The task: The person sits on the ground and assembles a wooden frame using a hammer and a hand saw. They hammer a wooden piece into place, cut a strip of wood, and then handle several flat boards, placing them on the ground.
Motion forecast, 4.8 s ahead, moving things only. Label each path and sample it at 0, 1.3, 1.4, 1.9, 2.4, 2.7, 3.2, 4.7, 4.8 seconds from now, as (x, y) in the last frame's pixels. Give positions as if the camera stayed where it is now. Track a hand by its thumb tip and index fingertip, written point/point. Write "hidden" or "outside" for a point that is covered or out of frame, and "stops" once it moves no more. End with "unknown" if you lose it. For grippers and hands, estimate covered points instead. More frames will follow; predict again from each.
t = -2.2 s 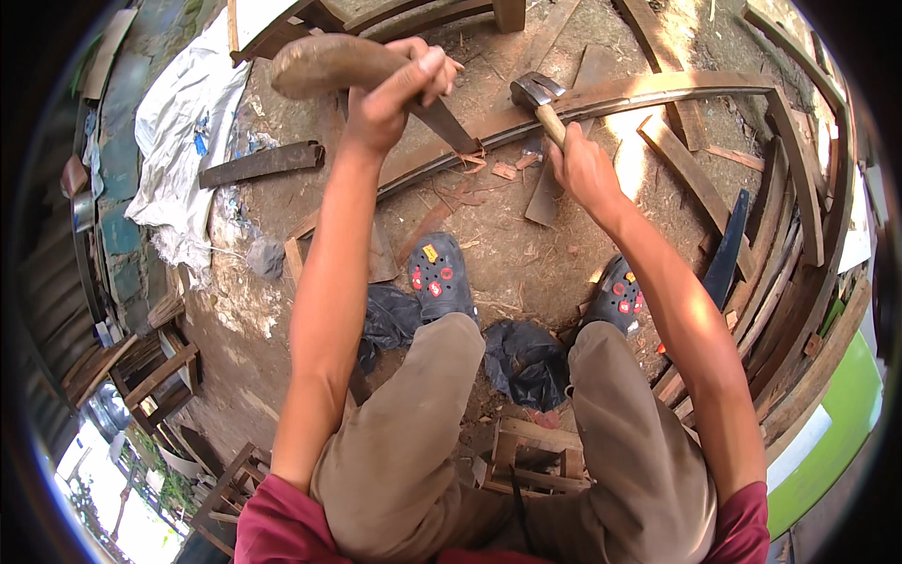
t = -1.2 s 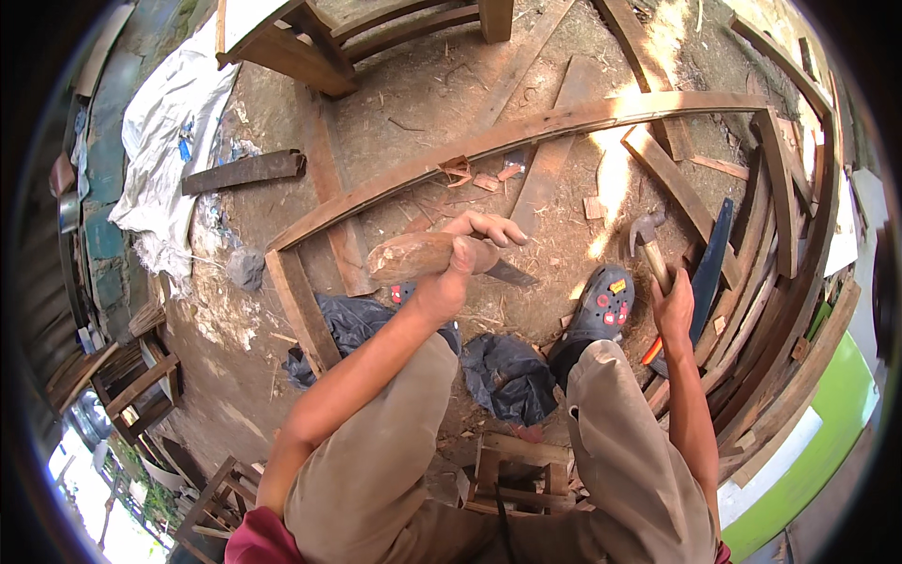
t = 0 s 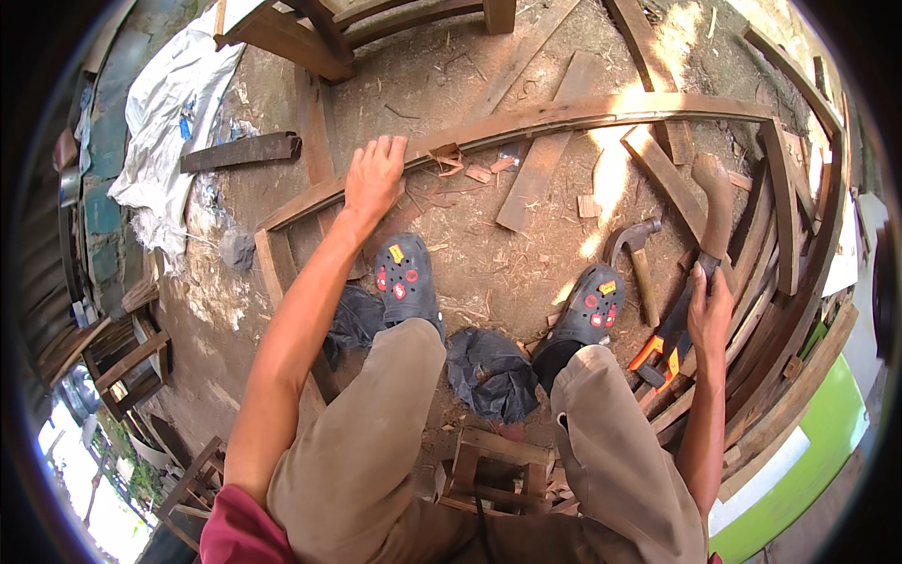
machete with wooden handle: (712, 251) (652, 291) stops
long wooden frame with two legs: (500, 128) (556, 118) (553, 117) (597, 113) (599, 152) (571, 147) (565, 132) (568, 158) (572, 158)
left hand: (394, 180)/(403, 143) (395, 185)/(398, 145) (397, 186)/(399, 147) (387, 183)/(386, 145) (426, 195)/(437, 148) (478, 179)/(466, 131) (474, 155)/(461, 126) (477, 182)/(470, 141) (476, 184)/(471, 142)
right hand: (701, 267)/(702, 269) (671, 287)/(684, 289) (710, 262)/(725, 259) (784, 263)/(805, 258) unknown

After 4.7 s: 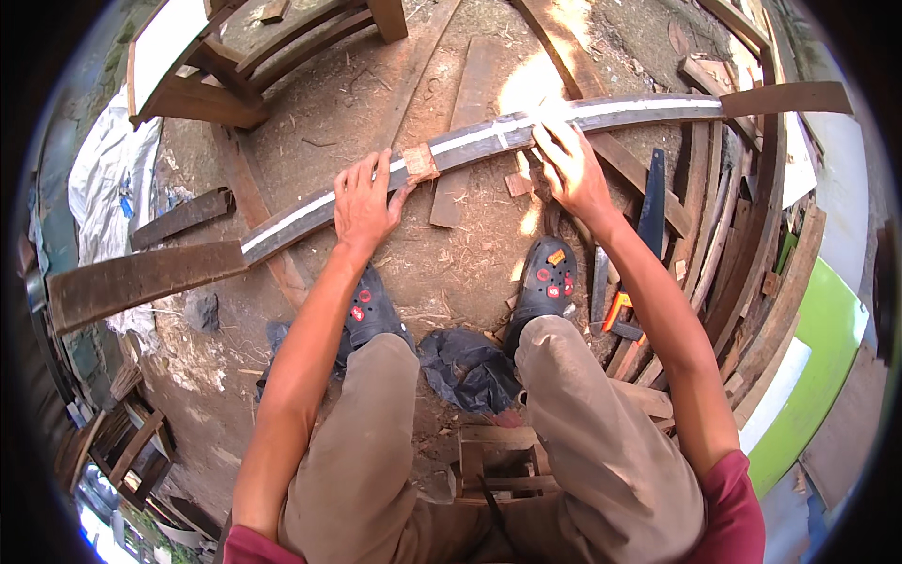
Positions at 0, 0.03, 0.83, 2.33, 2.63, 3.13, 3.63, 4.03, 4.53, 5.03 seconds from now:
hand saw with orange handle: (648, 240) (648, 240) (642, 254) (460, 236) (472, 268) (484, 283) (477, 282) (450, 207) (471, 277) (510, 311)
left hand: (405, 186)/(389, 149) (405, 188)/(390, 149) (395, 181)/(376, 146) (392, 154)/(381, 153) stops
right hand: (551, 159)/(541, 131) (553, 162)/(543, 134) (627, 330)/(649, 317) (487, 303)/(498, 319) (492, 336)/(501, 352) (504, 352)/(516, 371) (497, 350)/(508, 369) (476, 278)/(482, 289) (498, 349)/(500, 351) (534, 404)/(540, 414)

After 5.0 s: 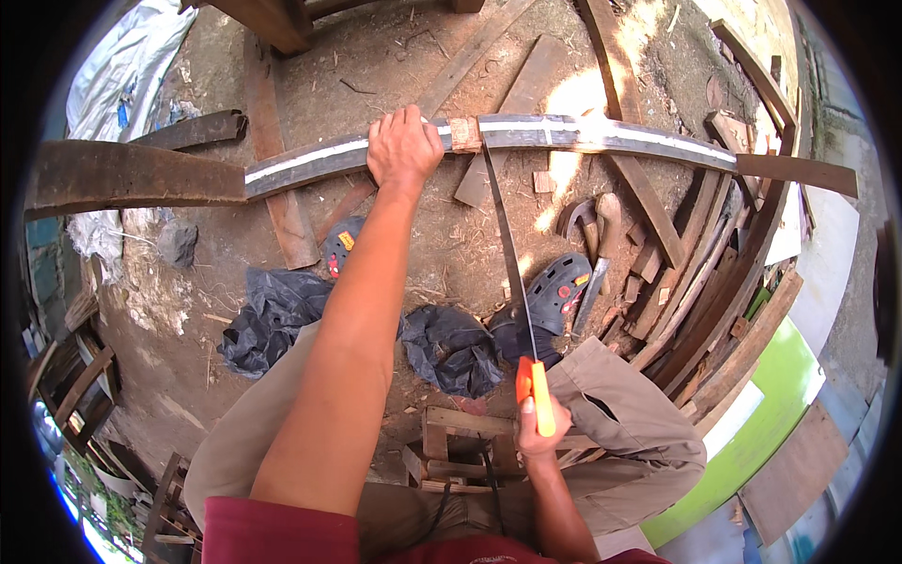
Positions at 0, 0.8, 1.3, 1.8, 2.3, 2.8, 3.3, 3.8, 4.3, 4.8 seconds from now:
long wooden frame with two legs: (528, 131) (527, 130) (524, 131) (528, 132) (527, 131) (526, 132) (526, 129) (526, 131) (524, 130) (526, 113)
hand saw with orange handle: (520, 303) (479, 262) (482, 250) (479, 241) (478, 266) (470, 268) (488, 267) (469, 198) (480, 283) (554, 289)
left hand: (427, 124)/(415, 121) (435, 122)/(421, 117) (431, 121)/(417, 116) (431, 121)/(420, 119) (448, 141)/(426, 113) (447, 151)/(426, 112) (448, 149)/(429, 112) (446, 150)/(427, 111) (441, 151)/(425, 111) (452, 181)/(454, 149)
right hand: (524, 397)/(527, 408) (478, 346)/(473, 341) (487, 329)/(482, 324) (478, 321)/(477, 324) (485, 341)/(482, 342) (469, 348)/(469, 350) (488, 353)/(484, 352) (464, 276)/(464, 277) (482, 362)/(481, 364) (532, 379)/(529, 379)

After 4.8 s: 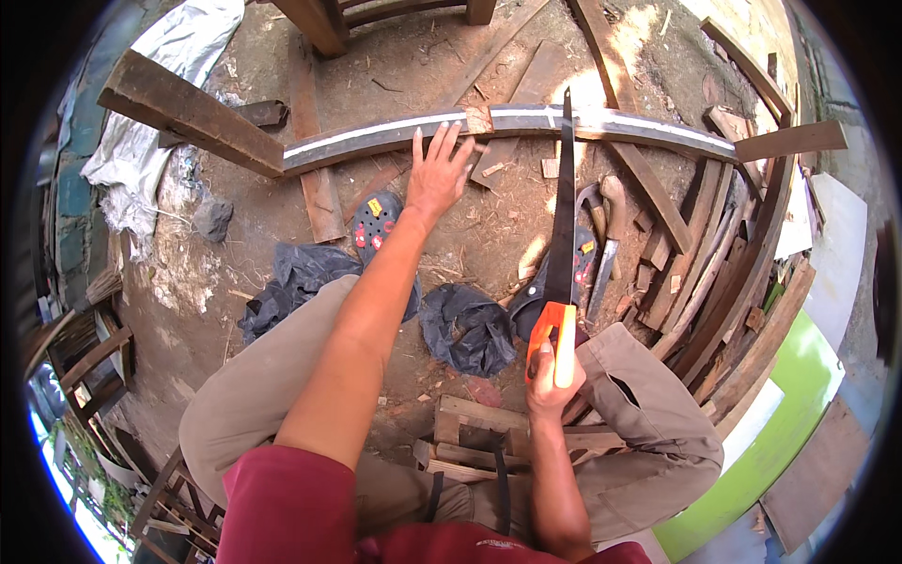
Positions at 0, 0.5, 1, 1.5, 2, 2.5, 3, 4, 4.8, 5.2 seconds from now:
hand saw with orange handle: (562, 261) (575, 250) (668, 266) (663, 252) (645, 241) (623, 234) stops
left hand: (469, 169)/(470, 139) (424, 248)/(409, 237) (344, 287)/(330, 242) (425, 383)/(408, 328) (492, 302)/(476, 264) (433, 408)/(433, 384) unknown
right hand: (543, 347)/(540, 348) (559, 336)/(557, 335) (655, 318)/(669, 318) (632, 290)/(642, 294) (608, 270)/(605, 282) (595, 397)/(604, 374) outside unknown

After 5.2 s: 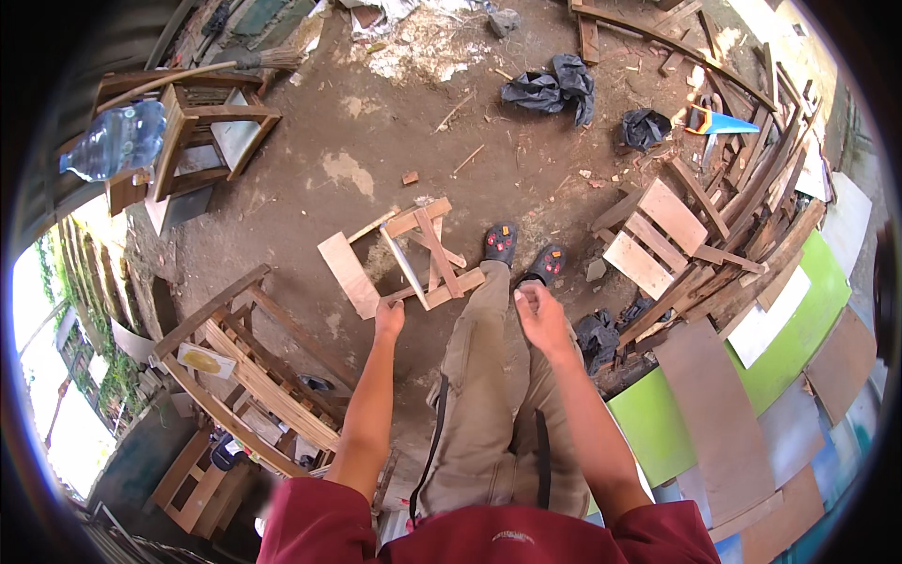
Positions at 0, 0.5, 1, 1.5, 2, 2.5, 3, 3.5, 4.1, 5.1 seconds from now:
wooden chair with white seat: (404, 262) (408, 253) (440, 241) (430, 245) (468, 233) (495, 229) (536, 223) (552, 221) (562, 226) (562, 232)
left hand: (404, 300)/(392, 298) (426, 263)/(412, 269) (497, 306)/(488, 277) (343, 271)/(331, 272) (428, 285)/(421, 263) (435, 287)/(431, 268) (493, 285)/(490, 270) (519, 282)/(517, 272) (533, 289)/(521, 306) (634, 226)/(610, 211)
right hand: (516, 295)/(521, 291) (513, 311)/(519, 308) (484, 268)/(511, 253) (472, 281)/(496, 266) (470, 315)/(467, 321) (491, 321)/(495, 323) (556, 308)/(552, 310) (580, 301)/(573, 303) (601, 317)/(592, 319) (670, 253)/(663, 256)

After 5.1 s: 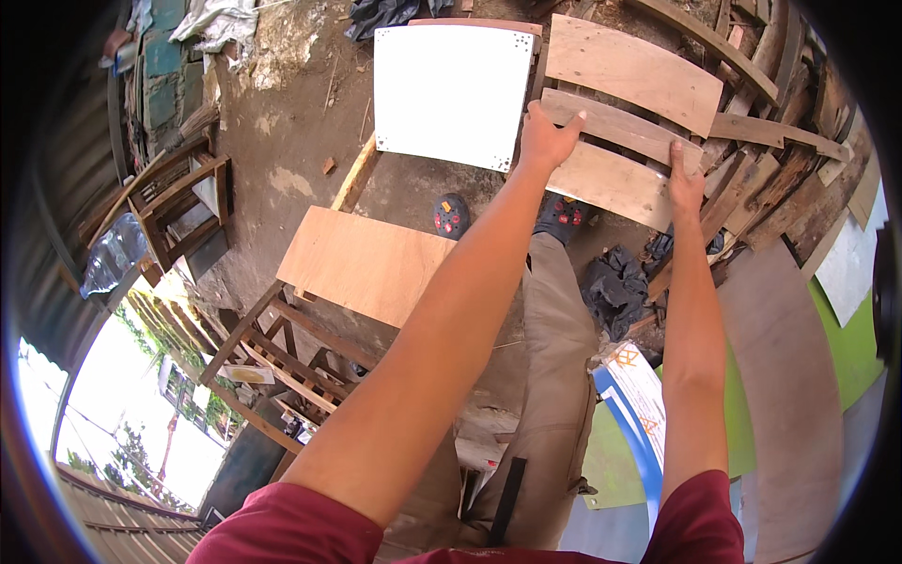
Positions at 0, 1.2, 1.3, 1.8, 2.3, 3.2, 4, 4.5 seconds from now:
wooden chair with white seat: (430, 169) (430, 169) (430, 169) (430, 169) (430, 169) (434, 165) (403, 169) (431, 159)
small slatted wooden stool: (622, 128) (550, 422) (525, 406) (522, 357) (532, 361) stops
left hand: (579, 112)/(540, 105) (534, 432)/(540, 383) (512, 403)/(512, 365) (513, 341)/(510, 325) (454, 370)/(456, 353) (345, 230)/(332, 222) (344, 249)/(353, 237) (367, 271)/(340, 281)
right hand: (674, 140)/(676, 148) (571, 451)/(565, 424) (542, 435)/(533, 413) (533, 387)/(524, 376) (494, 373)/(500, 369) (522, 282)/(538, 288) (494, 276)/(517, 258) (661, 256)/(659, 265)

